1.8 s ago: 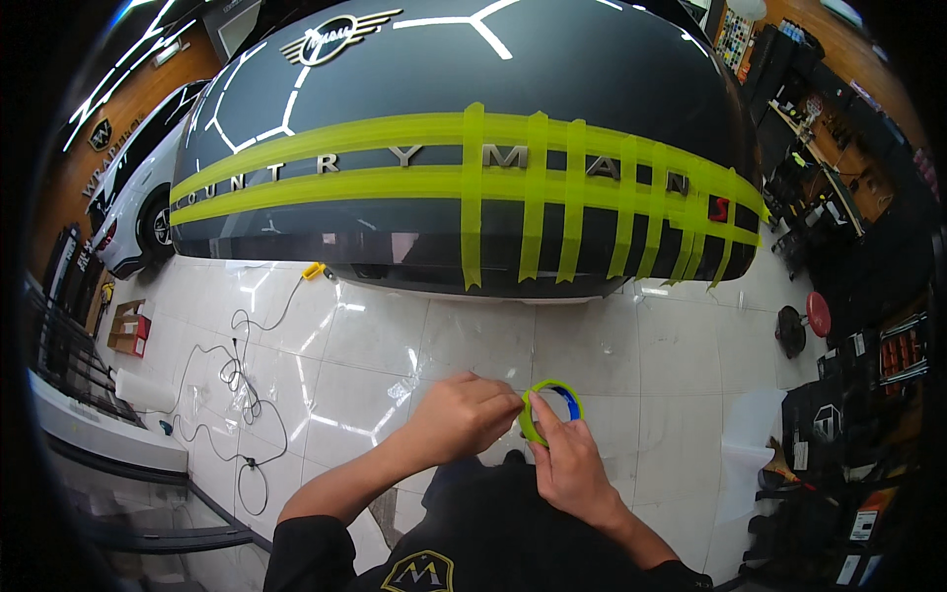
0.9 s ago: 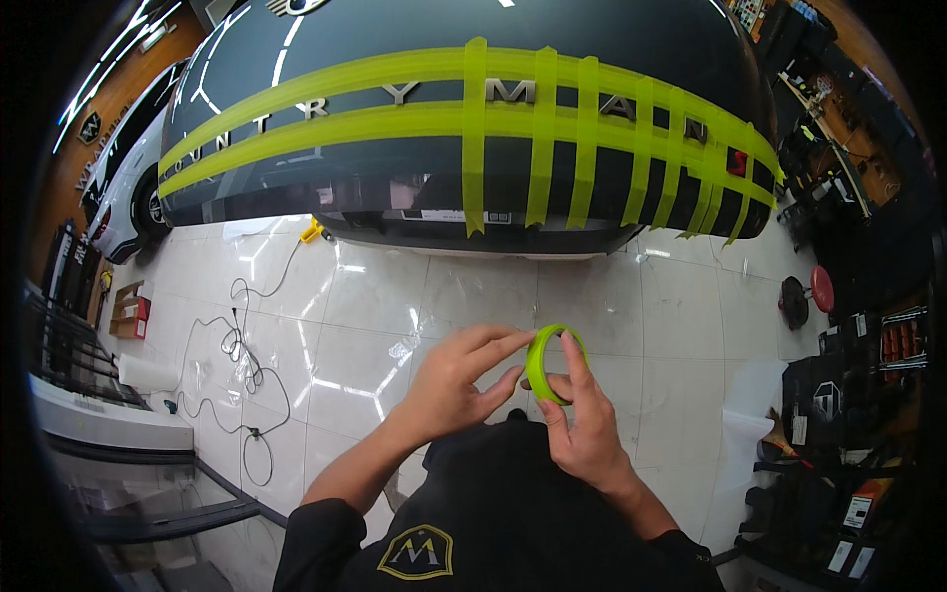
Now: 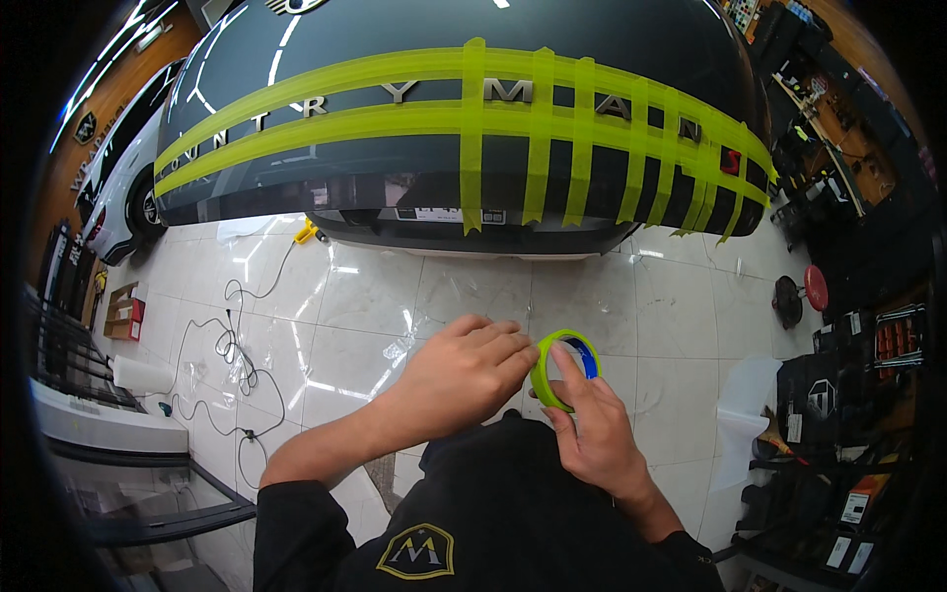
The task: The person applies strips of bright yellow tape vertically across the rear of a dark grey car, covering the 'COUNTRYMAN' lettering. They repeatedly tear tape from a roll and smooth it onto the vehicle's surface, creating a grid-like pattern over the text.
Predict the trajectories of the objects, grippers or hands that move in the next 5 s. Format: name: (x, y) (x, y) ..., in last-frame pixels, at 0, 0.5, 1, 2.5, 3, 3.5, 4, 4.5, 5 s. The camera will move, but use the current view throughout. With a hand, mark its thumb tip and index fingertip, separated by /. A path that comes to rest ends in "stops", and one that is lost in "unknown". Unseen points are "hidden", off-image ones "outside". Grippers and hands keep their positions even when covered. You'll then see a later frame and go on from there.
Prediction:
roll of bright yellow tape: (565, 370) (568, 368) (565, 370) (552, 381) (564, 372) (536, 378) (537, 372) (540, 365) (510, 356)
left hand: (518, 373)/(530, 352) (510, 381)/(514, 365) (524, 385)/(529, 367) (502, 387)/(506, 373) (507, 379)/(523, 349) (499, 383)/(510, 362) (500, 382)/(494, 373) (496, 375)/(495, 341) (487, 360)/(484, 345)
right hand: (551, 410)/(557, 345) (549, 407)/(546, 342) (547, 410)/(553, 338) (532, 416)/(543, 348) (546, 398)/(567, 334) (526, 405)/(539, 339) (529, 397)/(541, 338) (537, 388)/(560, 329) (512, 379)/(539, 320)

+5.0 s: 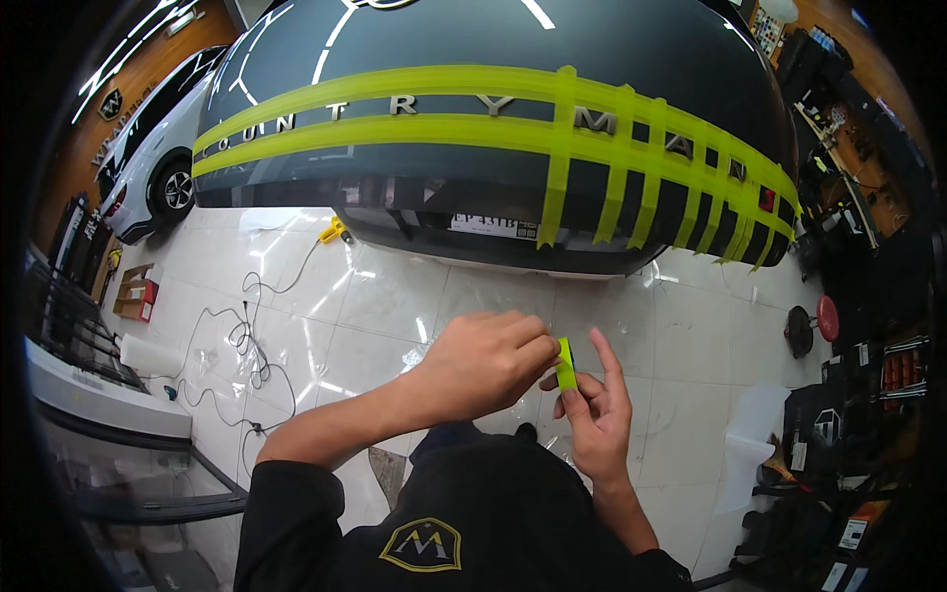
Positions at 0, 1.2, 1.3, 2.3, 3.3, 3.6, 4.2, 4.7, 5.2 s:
roll of bright yellow tape: (567, 366) (522, 292) (524, 291) (517, 279) (509, 280) stops
left hand: (546, 368)/(546, 353) (535, 69)/(521, 66) (539, 67)/(524, 63) (531, 69)/(524, 64) (526, 71)/(520, 63) (527, 72)/(519, 64) (526, 53)/(521, 43) (487, 111)/(529, 106) (469, 220)/(544, 158)
right hand: (566, 387)/(591, 334) (518, 326)/(538, 278) (519, 326)/(539, 279) (519, 317)/(527, 266) (510, 317)/(517, 267) (512, 317)/(519, 266) (507, 310)/(515, 262) (514, 297)/(522, 252) (513, 302)/(523, 255)

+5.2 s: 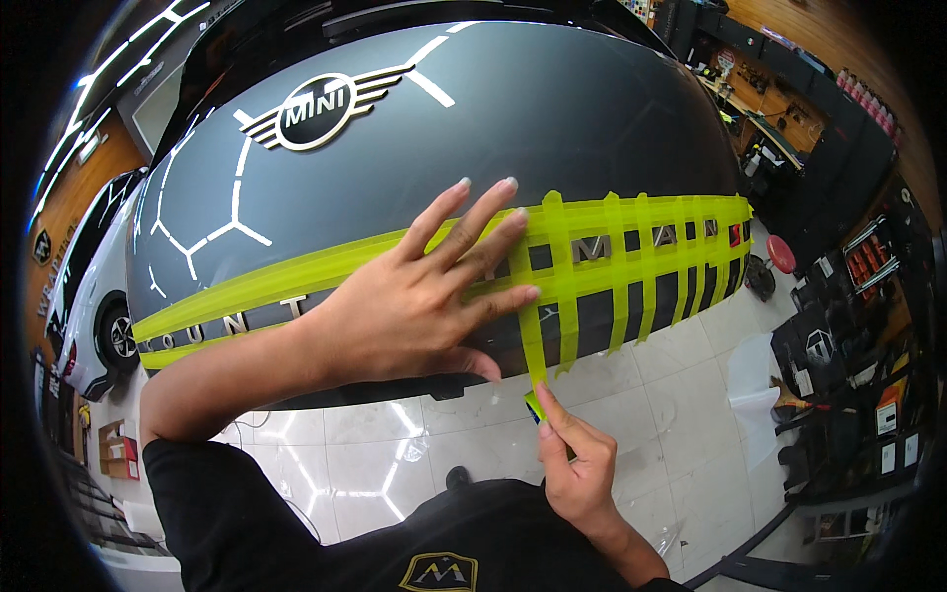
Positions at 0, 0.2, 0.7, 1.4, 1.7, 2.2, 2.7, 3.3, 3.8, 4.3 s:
roll of bright yellow tape: (534, 407) (535, 406) (532, 410) (536, 407) (531, 404) (526, 406) (535, 422) (544, 438) (534, 448) (518, 455)
left hand: (488, 383)/(542, 296) (476, 409)/(533, 328) (473, 433)/(536, 378) (486, 429)/(546, 366) (478, 427)/(544, 372) (475, 425)/(548, 377) (484, 444)/(546, 410) (536, 465)/(548, 423) (519, 463)/(531, 438) (495, 476)/(498, 451)
right hand: (546, 430)/(541, 386) (543, 428)/(542, 386) (548, 403)/(546, 383) (549, 392)/(532, 396) (539, 388)/(530, 393) (541, 376)/(534, 392) (541, 415)/(531, 413) (534, 470)/(542, 437) (527, 479)/(529, 450) (512, 478)/(512, 453)

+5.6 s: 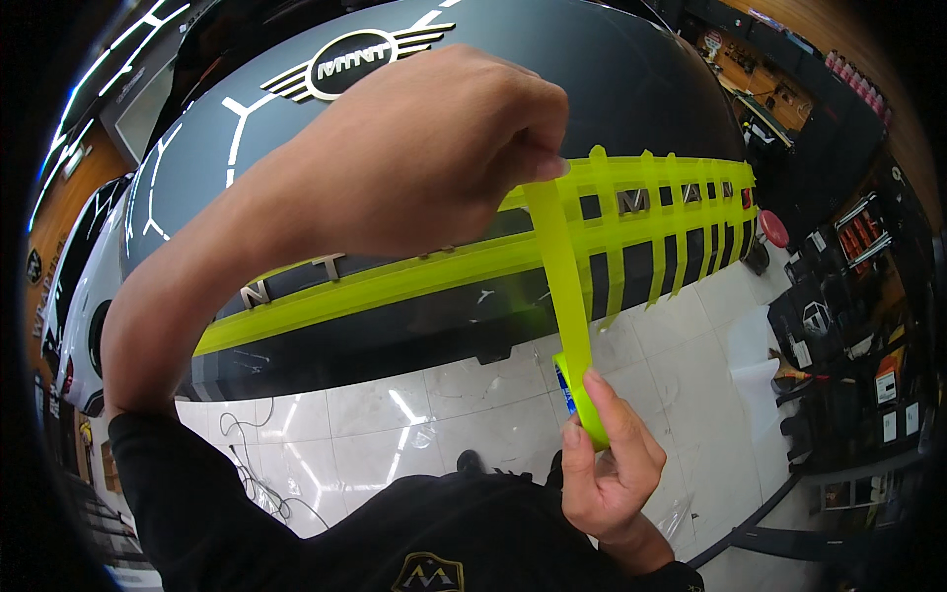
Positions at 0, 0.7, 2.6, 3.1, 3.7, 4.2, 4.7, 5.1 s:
roll of bright yellow tape: (579, 400) (553, 396) (533, 364) (534, 364) (532, 370) (529, 367) (533, 377) (537, 384)
left hand: (518, 163)/(509, 166) (493, 160)/(472, 163) (496, 171)/(476, 167) (497, 169)/(479, 168) (495, 170)/(477, 167) (495, 152)/(522, 130) (461, 369)/(537, 245) (437, 387)/(545, 284)
right hand: (569, 427)/(589, 372) (546, 422)/(552, 349) (551, 402)/(538, 330) (552, 402)/(540, 330) (541, 403)/(535, 345) (546, 404)/(534, 338) stops

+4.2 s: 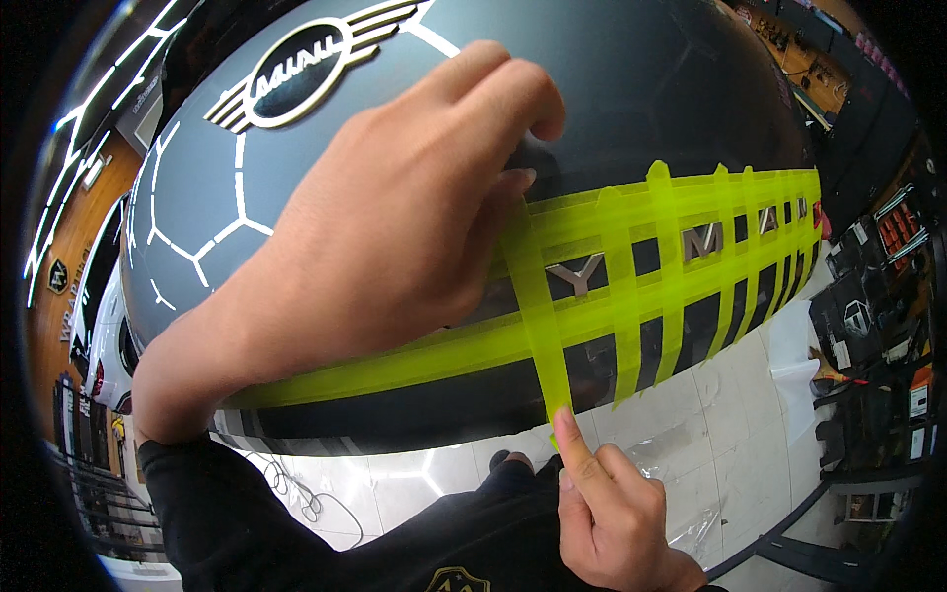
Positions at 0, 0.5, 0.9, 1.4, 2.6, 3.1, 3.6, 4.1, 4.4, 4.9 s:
roll of bright yellow tape: (556, 443) (561, 449) (565, 454) (569, 459) (564, 462) (527, 494) (565, 501) (580, 518) (593, 524) (544, 493)
left hand: (511, 169)/(548, 137) (473, 451)/(573, 306) (446, 463)/(581, 355) (471, 458)/(575, 362) (519, 492)/(572, 449) (514, 525)/(531, 479) (547, 529)/(561, 506) (568, 522)/(576, 505) (582, 516)/(582, 508) (535, 433)/(566, 446)
right hand: (574, 480)/(565, 414) (565, 475)/(560, 405) (566, 474)/(559, 406) (574, 444)/(568, 436) (578, 439)/(562, 447) (517, 527)/(516, 498) (553, 530)/(547, 508) (579, 538)/(562, 518) (595, 542)/(579, 522) (563, 513)/(563, 493)

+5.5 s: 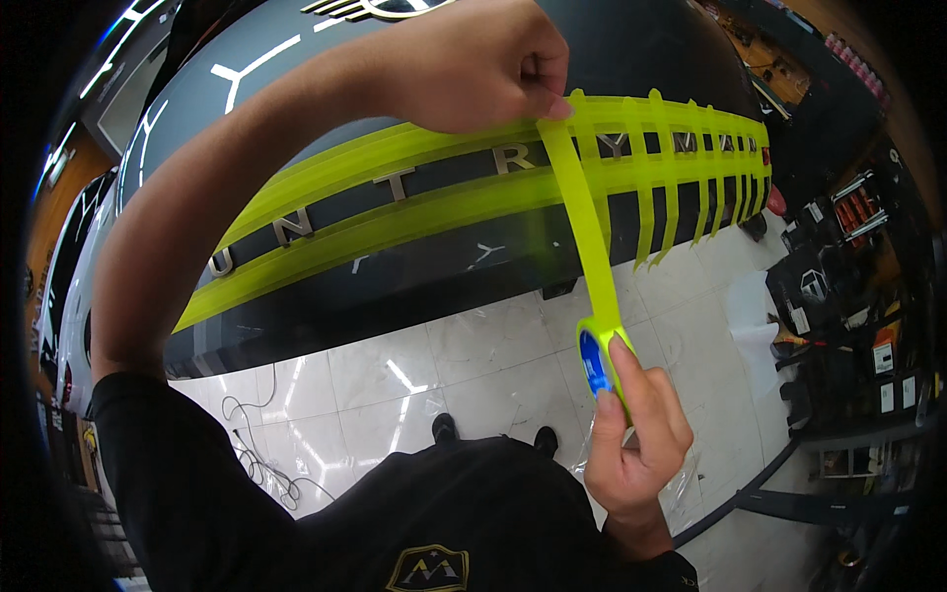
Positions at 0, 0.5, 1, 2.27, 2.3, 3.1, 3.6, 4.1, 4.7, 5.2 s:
roll of bright yellow tape: (605, 366) (582, 348) (573, 341) (565, 341) (565, 341) (563, 336) (563, 335) (565, 355) (561, 341) (540, 376)
left hand: (570, 103)/(532, 103) (551, 97)/(526, 94) (542, 98)/(519, 92) (543, 97)/(526, 96) (544, 97)/(526, 95) (549, 85)/(534, 78) (516, 272)/(562, 177) (499, 320)/(564, 245) (503, 358)/(569, 298) (489, 356)/(571, 305)
right hand: (603, 395)/(618, 339) (594, 375)/(588, 321) (576, 373)/(571, 322) (569, 377)/(566, 324) (569, 377)/(565, 324) (569, 368)/(565, 314) (564, 358)/(561, 303) (578, 338)/(584, 303) (569, 310)/(542, 330) (563, 345)/(549, 362)

